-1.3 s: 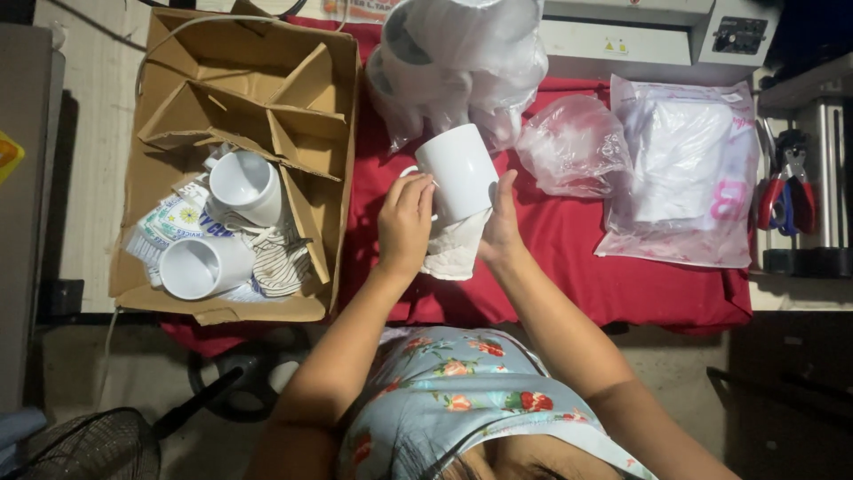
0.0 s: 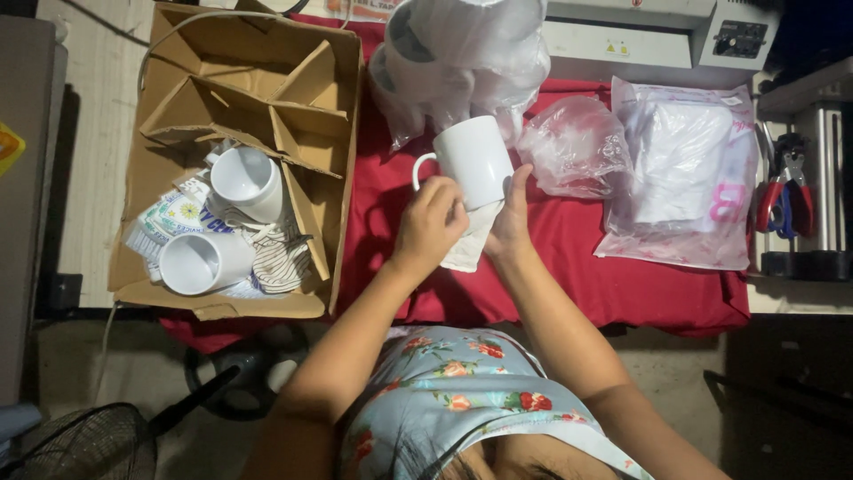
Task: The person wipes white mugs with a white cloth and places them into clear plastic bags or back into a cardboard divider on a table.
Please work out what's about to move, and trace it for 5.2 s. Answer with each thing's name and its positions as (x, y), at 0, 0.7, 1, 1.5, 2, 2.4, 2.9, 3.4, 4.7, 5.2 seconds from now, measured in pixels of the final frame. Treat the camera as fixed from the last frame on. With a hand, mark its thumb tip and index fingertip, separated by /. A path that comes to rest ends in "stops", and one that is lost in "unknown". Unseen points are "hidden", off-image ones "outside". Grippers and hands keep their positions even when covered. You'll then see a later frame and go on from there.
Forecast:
white ceramic mug: (473, 163) (485, 164) (493, 165) (462, 184) (452, 177) (445, 181) (452, 185) (435, 186) (446, 196) (453, 195)
white wiping cloth: (472, 239) (470, 239) (466, 242) (511, 212) (423, 264) (441, 260) (467, 244) (466, 191) (468, 233) (473, 239)
left hand: (458, 203)/(456, 194) (393, 191)/(393, 188) (391, 196)/(381, 193) (416, 179)/(409, 180) (407, 173)/(423, 163) (412, 192)/(441, 166) (426, 175)/(449, 168) (428, 181)/(439, 175) (408, 187)/(427, 187) (407, 181)/(432, 179)
right hand: (534, 167)/(473, 152) (545, 169)/(486, 148) (536, 185)/(494, 167) (436, 253)/(447, 190) (472, 213)/(446, 178) (494, 199)/(444, 178) (493, 155)/(485, 161) (444, 227)/(450, 195) (505, 185)/(477, 175) (501, 179)/(475, 166)

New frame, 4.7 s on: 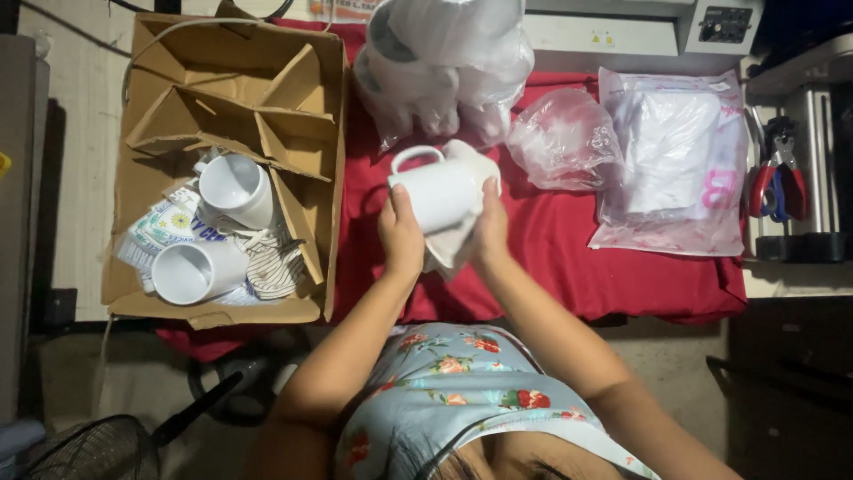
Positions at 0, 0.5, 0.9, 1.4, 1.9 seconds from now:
white ceramic mug: (436, 193) (443, 192) (449, 208) (437, 194) (452, 203)
white wiping cloth: (460, 229) (465, 235) (481, 197) (486, 186) (495, 190)
left hand: (397, 186)/(416, 185) (396, 180)/(421, 177) (417, 183)/(425, 186) (422, 202)/(425, 185) (407, 196)/(447, 205)
right hand: (495, 179)/(467, 171) (491, 174)/(464, 162) (493, 156)/(467, 160) (509, 172)/(477, 164) (512, 146)/(497, 148)

